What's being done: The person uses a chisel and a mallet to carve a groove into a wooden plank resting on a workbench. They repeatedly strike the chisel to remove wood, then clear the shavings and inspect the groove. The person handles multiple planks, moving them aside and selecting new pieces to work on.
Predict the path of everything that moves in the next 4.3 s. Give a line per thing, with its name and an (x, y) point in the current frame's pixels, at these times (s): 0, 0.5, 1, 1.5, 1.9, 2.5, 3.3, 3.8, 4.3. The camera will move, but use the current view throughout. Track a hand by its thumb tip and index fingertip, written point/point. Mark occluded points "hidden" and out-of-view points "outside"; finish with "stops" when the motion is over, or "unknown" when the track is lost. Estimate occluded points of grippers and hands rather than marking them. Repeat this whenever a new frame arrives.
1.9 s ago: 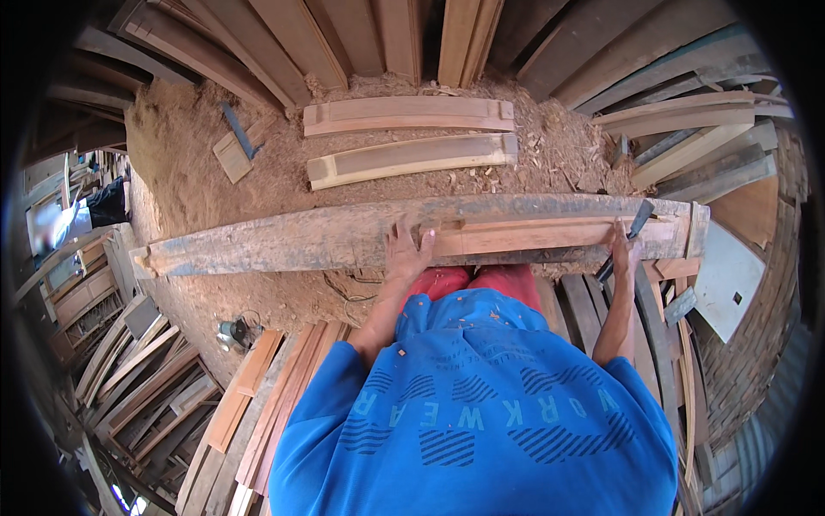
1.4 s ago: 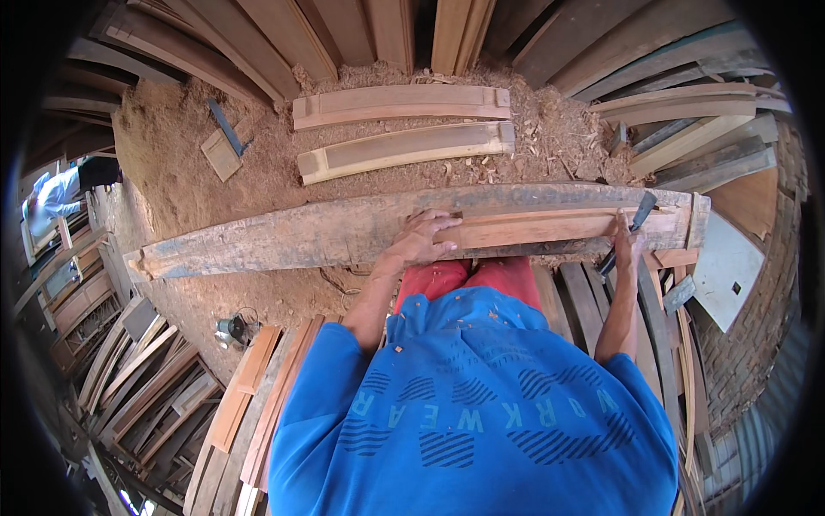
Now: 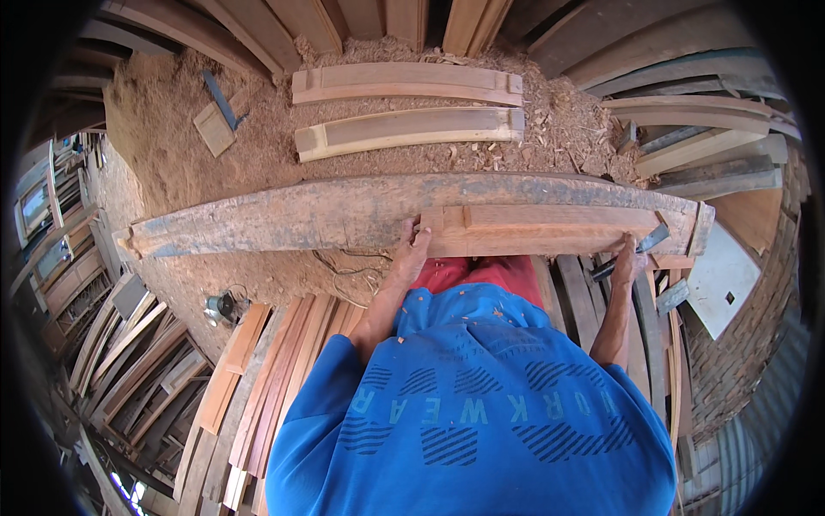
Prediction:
reddish wooden plank with raised panel: (548, 230) (546, 231) (540, 224) (540, 220) (541, 206) (536, 201) (563, 207) stops
wide chisel: (632, 253) (629, 255) (630, 248) (612, 260) (609, 255) (594, 267) (396, 187) (433, 180) (463, 178)
left hand: (426, 229)/(424, 216) (427, 232)/(423, 218) (426, 225)/(421, 213) (435, 232)/(420, 204) (439, 228)/(418, 185) (464, 249)/(475, 209) (436, 196)/(435, 158) (443, 200)/(438, 177) (469, 198)/(468, 171)
right hand: (629, 232)/(627, 237) (628, 236)/(626, 241) (628, 229)/(626, 239) (619, 242)/(610, 244) (615, 237)/(606, 241) (601, 247)/(593, 252) (521, 239)/(513, 238) (525, 253)/(519, 254) (534, 253)/(533, 251)

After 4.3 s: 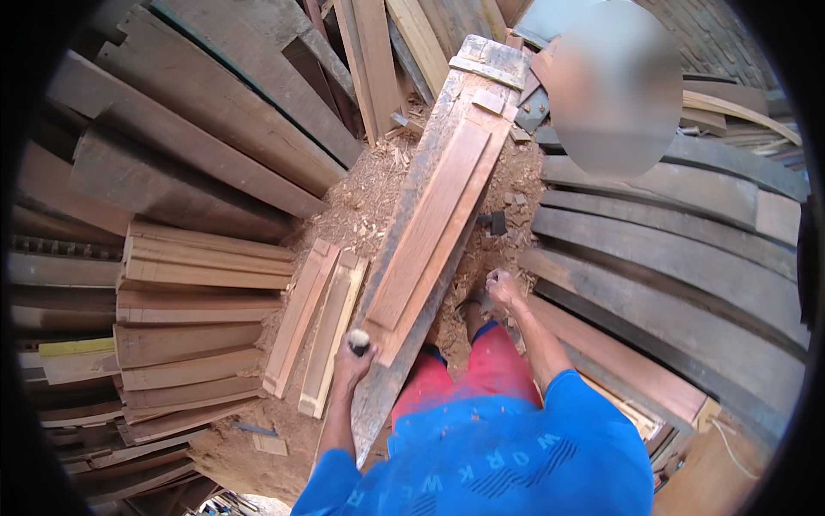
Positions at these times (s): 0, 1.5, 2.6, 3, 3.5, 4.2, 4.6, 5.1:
wide chisel: (358, 344) (340, 352) (359, 311) (376, 294) (393, 281) (398, 281) (397, 295) (385, 307)
dark hatchet-shaped mallet: (490, 223) (481, 238) (524, 306) (577, 394) outside outside outside (464, 508)
left hand: (375, 348)/(358, 336) (367, 348)/(334, 338) (376, 325)/(363, 312) (386, 308)/(377, 293) (420, 294)/(416, 291) (426, 287)/(419, 277) (426, 302)/(418, 289) (411, 313)/(411, 297)
right hand: (489, 278)/(489, 277) (468, 247)/(470, 235) (511, 301)/(506, 311) (552, 397)/(560, 383) outside (466, 513)/(497, 508) (457, 505)/(488, 508) (397, 476)/(423, 467)

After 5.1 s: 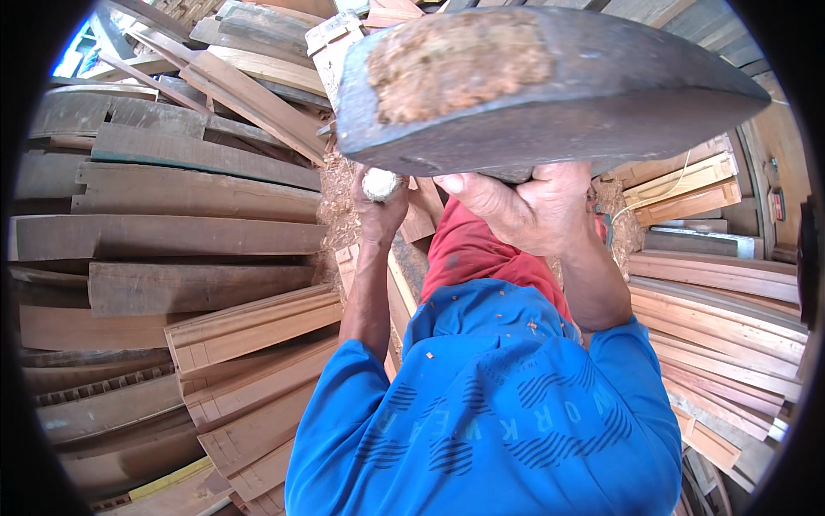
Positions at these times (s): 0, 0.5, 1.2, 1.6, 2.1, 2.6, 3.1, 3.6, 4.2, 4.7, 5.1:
wide chisel: (380, 186) (381, 188) (386, 179) (378, 173) (372, 169) (387, 185) (383, 166) (362, 163) (382, 177) (385, 213) (353, 237)
dark hatchet-shaped mallet: (528, 110) (491, 103) (404, 91) (429, 130) (461, 21) (422, 150) (445, 142) (442, 99) (442, 140) (537, 202) (568, 225)
left hand: (405, 174)/(389, 158) (409, 175)/(393, 159) (410, 166)/(399, 168) (406, 157)/(393, 156) (396, 154)/(382, 153) (411, 170)/(396, 161) (410, 152)/(400, 144) (387, 147)/(376, 152) (408, 160)/(395, 161) (409, 211)/(412, 182) (378, 229)/(374, 210)
right hand: (440, 183)/(447, 139) (427, 165)/(429, 131) (433, 131)/(431, 89) (445, 147)/(434, 113) (410, 39)/outside (434, 164)/(431, 134) (457, 156)/(450, 129) (446, 155)/(444, 106) (451, 168)/(452, 133) (480, 204)/(485, 197) (509, 196)/(509, 193)

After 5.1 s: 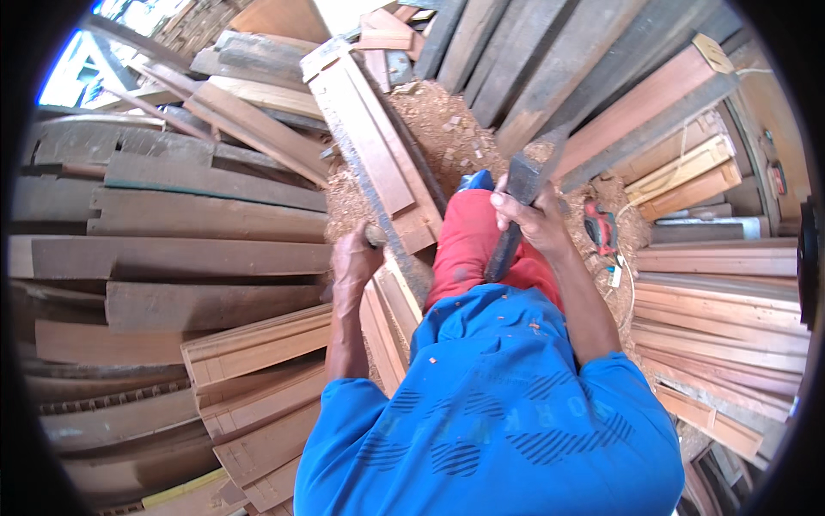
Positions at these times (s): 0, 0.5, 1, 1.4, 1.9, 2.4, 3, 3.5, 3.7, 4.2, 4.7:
reddish wooden plank with raised panel: (379, 148) (379, 148) (379, 148) (379, 148) (379, 148) (385, 152) (425, 200) (461, 271) (458, 260) (443, 280) (420, 287)
wide chisel: (358, 252) (494, 169) (521, 176) (499, 163) (475, 139) (468, 136) stops
dark hatchet-shaped mallet: (520, 204) (533, 178) (529, 163) (501, 142) (497, 147) (451, 163) stops
left hand: (381, 242)/(376, 223) (520, 240)/(554, 207) (405, 180)/(360, 162) (409, 190)/(363, 171) (419, 184)/(373, 167) (421, 166)/(373, 156) (462, 228)/(410, 212) (499, 313)/(454, 314) (488, 314)/(447, 321) (480, 329)/(442, 336) (464, 339)/(428, 344)
right hand: (495, 197)/(496, 195) (524, 188)/(520, 165) (529, 166)/(529, 161) (496, 142)/(498, 142) (486, 144)/(488, 143) (481, 128)/(478, 132) (502, 167)/(501, 171) (495, 172)/(493, 174) (534, 195)/(531, 197) (588, 231)/(588, 233) (607, 271)/(607, 275)

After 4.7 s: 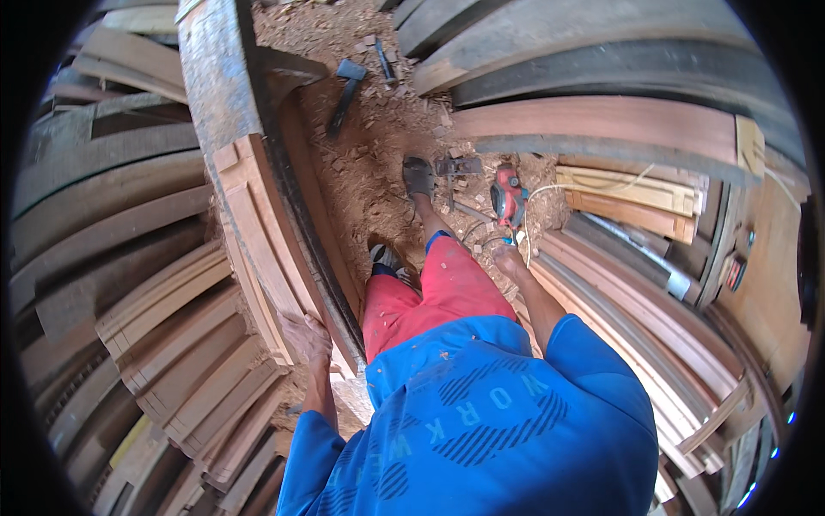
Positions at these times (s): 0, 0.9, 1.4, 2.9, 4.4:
reddish wooden plank with raised panel: (277, 252) (282, 264) (285, 273) (306, 282) (305, 301)
pale yellow-edged wooden plank: (288, 282) (288, 282) (288, 282) (288, 282) (312, 271)
left hand: (309, 315)/(278, 314) (303, 299)/(274, 300) (303, 299)/(273, 301) (309, 295)/(302, 293) (345, 322)/(327, 316)
right hand: (492, 256)/(490, 260) (494, 332)/(491, 329) (487, 327)/(486, 328) (267, 226)/(264, 213) (281, 218)/(275, 212)

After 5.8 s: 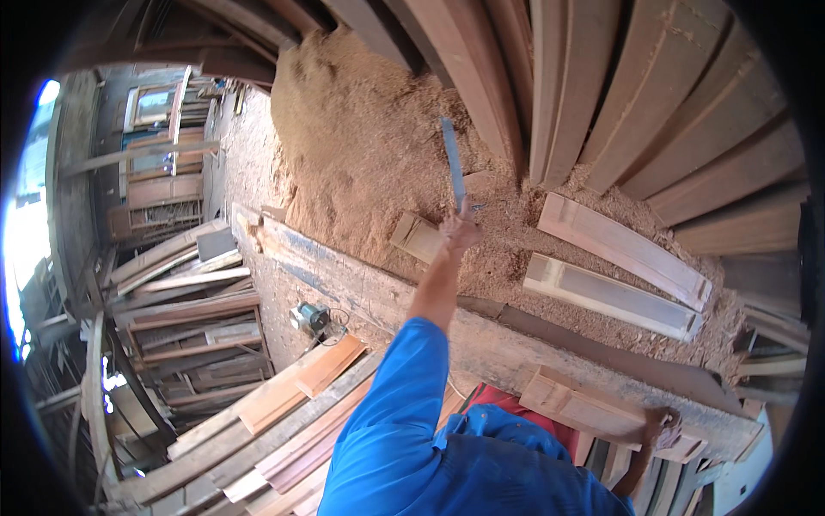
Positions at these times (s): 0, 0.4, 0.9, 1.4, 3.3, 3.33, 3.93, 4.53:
blue metal try square: (454, 165) (449, 195) (449, 195) (449, 195) hidden hidden hidden hidden
left hand: (473, 226)/(464, 203) (461, 238)/(433, 219) (490, 411)/(481, 394) unknown
right hand: (664, 409)/(667, 410) (670, 387)/(678, 386) (666, 367)/(684, 363) (632, 375)/(650, 358) (472, 401)/(473, 398) (468, 397)/(469, 394) (465, 381)/(459, 376) (477, 431)/(480, 425)

